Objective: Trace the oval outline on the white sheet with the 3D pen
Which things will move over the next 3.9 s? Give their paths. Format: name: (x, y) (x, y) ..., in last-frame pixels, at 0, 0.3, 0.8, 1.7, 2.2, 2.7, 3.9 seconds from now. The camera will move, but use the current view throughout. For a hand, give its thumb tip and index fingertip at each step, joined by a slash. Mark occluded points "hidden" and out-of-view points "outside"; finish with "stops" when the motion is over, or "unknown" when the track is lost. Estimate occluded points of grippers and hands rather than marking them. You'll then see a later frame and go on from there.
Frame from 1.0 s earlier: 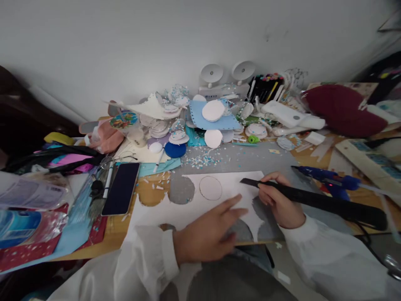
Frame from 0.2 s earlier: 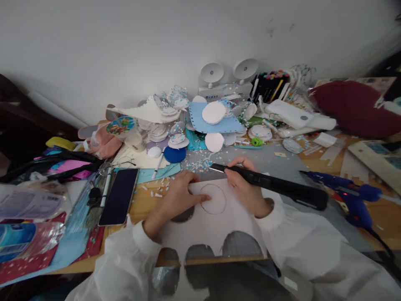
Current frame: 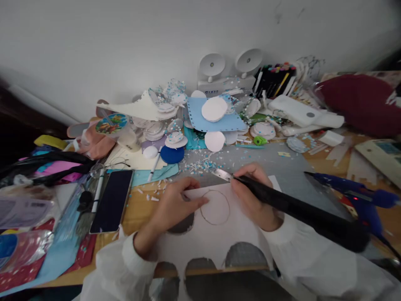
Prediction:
black utility knife: (285, 203) (271, 217) (268, 213) (250, 215) (249, 226) (260, 217) (261, 171)
left hand: (206, 199)/(199, 192) (206, 199)/(201, 193) (201, 195)/(199, 190) (196, 188)/(198, 189) (196, 188)/(197, 189) (195, 188)/(196, 189) (212, 219)/(201, 175)
right hand: (234, 179)/(237, 178) (227, 197)/(229, 193) (220, 194)/(222, 190) (216, 199)/(211, 194) (217, 200)/(227, 203) (220, 200)/(222, 195) (236, 167)/(229, 161)

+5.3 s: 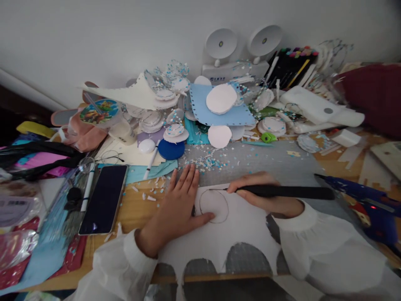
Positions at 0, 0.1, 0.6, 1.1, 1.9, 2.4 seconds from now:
black utility knife: (276, 191) (277, 191) (296, 175) (297, 181) (286, 171) (279, 174)
right hand: (237, 192)/(228, 194) (238, 192)/(229, 194) (256, 175)/(247, 179) (245, 184)/(245, 190) (249, 174)/(245, 183) (242, 182)/(240, 188)

